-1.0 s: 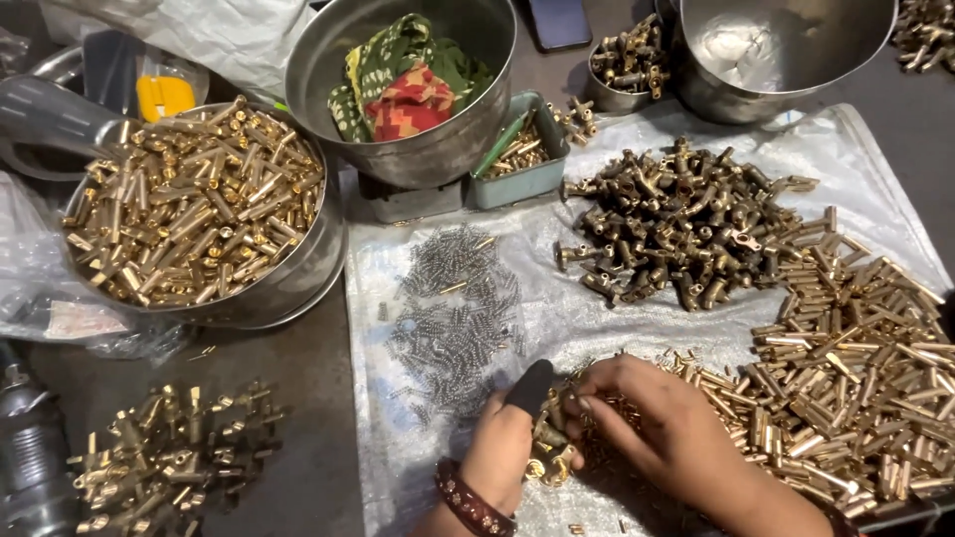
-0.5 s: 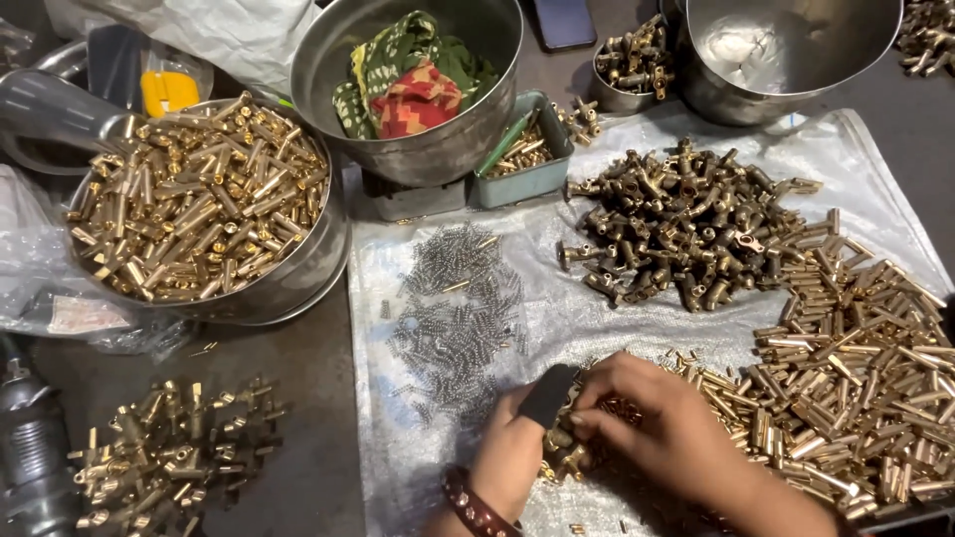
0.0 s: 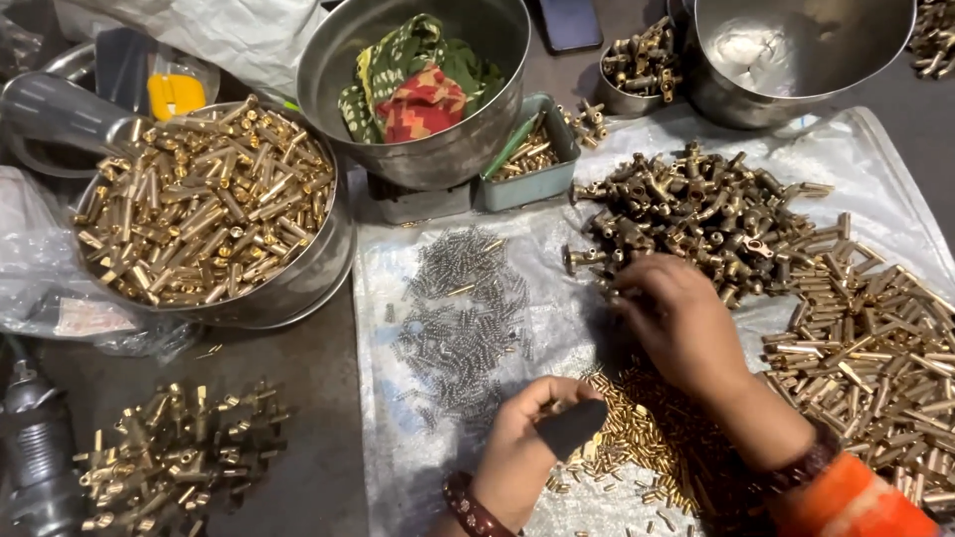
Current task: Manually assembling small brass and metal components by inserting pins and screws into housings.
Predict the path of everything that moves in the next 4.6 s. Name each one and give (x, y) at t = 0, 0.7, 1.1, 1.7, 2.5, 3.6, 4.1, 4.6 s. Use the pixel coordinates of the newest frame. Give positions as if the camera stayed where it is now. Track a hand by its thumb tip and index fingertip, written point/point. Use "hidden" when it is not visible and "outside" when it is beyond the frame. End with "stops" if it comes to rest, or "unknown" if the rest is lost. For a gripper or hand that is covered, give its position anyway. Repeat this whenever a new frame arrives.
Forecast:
bunch of brass housings: (555, 436) (539, 408) (560, 421) (563, 439) (554, 431) (578, 480) (562, 459) (548, 430)
dark brass housing: (613, 292) (513, 375) (571, 400) (592, 424) (584, 412) hidden hidden hidden
left hand: (593, 415)/(594, 400) (556, 384)/(556, 360) (596, 429)/(582, 379) (609, 449)/(609, 416) (608, 433)/(611, 417) (587, 439)/(584, 412) (563, 398)/(582, 395) (529, 362)/(559, 390)
right hand: (622, 302)/(627, 278) (597, 404)/(596, 378) (607, 398)/(613, 371) (622, 422)/(622, 410) (702, 360)/(709, 345) (606, 461)/(593, 404) (682, 349)/(678, 323) (636, 393)/(617, 363)

